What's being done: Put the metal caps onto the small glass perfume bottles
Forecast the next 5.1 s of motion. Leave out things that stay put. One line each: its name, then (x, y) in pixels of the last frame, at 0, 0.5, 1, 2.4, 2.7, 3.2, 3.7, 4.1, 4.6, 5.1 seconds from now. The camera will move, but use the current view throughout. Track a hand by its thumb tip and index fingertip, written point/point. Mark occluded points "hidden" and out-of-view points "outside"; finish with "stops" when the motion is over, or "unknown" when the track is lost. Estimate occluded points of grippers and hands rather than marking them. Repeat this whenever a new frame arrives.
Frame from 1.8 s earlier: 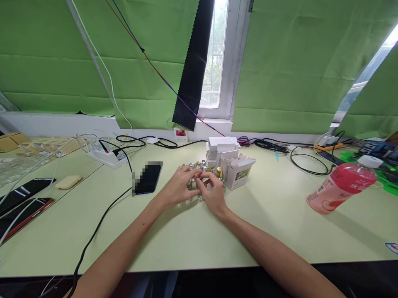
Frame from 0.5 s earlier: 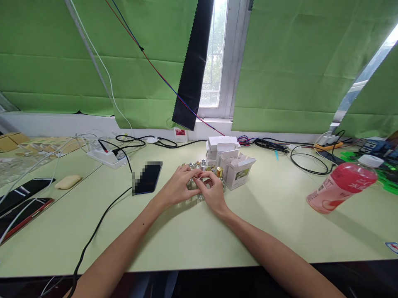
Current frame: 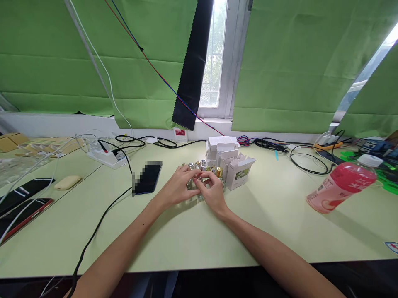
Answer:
left hand: (200, 188)/(204, 177) (201, 188)/(204, 177) (200, 188)/(204, 177) (200, 188)/(203, 178) (200, 188)/(202, 177) (199, 188)/(203, 173) (197, 187)/(205, 171) (196, 187)/(203, 168) (187, 164)/(188, 169) (187, 164)/(186, 177)
right hand: (196, 179)/(199, 180) (196, 178)/(199, 180) (196, 178)/(199, 180) (195, 179)/(197, 178) (196, 179)/(197, 176) (196, 180)/(199, 172) (196, 180)/(200, 171) (197, 180)/(199, 171) (195, 183)/(201, 169) (197, 190)/(199, 170)

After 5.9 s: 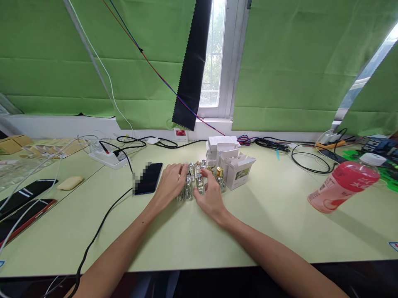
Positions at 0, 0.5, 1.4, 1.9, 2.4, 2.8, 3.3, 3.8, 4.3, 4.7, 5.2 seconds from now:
left hand: (188, 165)/(186, 177) (188, 166)/(186, 177) (188, 168)/(186, 176) (188, 169)/(186, 176) (188, 168)/(187, 175) (186, 165)/(187, 169) (187, 164)/(186, 171) (195, 174)/(193, 177) (190, 174)/(194, 169) (203, 184)/(202, 167) (204, 187)/(202, 166)
right hand: (198, 188)/(199, 169) (197, 188)/(199, 170) (197, 187)/(199, 169) (197, 188)/(199, 170) (197, 188)/(199, 169) (197, 188)/(199, 169) (195, 185)/(200, 166) (197, 183)/(192, 172) (202, 177)/(199, 166) (209, 173)/(207, 163) (206, 175)/(203, 169)

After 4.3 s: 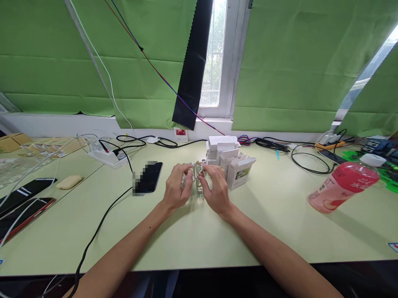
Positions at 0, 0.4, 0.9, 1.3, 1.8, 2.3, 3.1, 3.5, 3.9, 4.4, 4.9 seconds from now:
silver metal cap: (193, 169) (200, 168) (200, 169) (201, 169) (200, 170) stops
left hand: (190, 174)/(194, 169) (203, 183)/(202, 166) (204, 186)/(202, 166) (203, 186)/(202, 166) (202, 185)/(202, 166) (201, 185)/(203, 167) (201, 185)/(202, 168) (201, 185)/(202, 169) (200, 185)/(202, 172) stops
right hand: (202, 177)/(199, 165) (209, 173)/(207, 163) (206, 174)/(203, 168) (205, 174)/(201, 169) stops

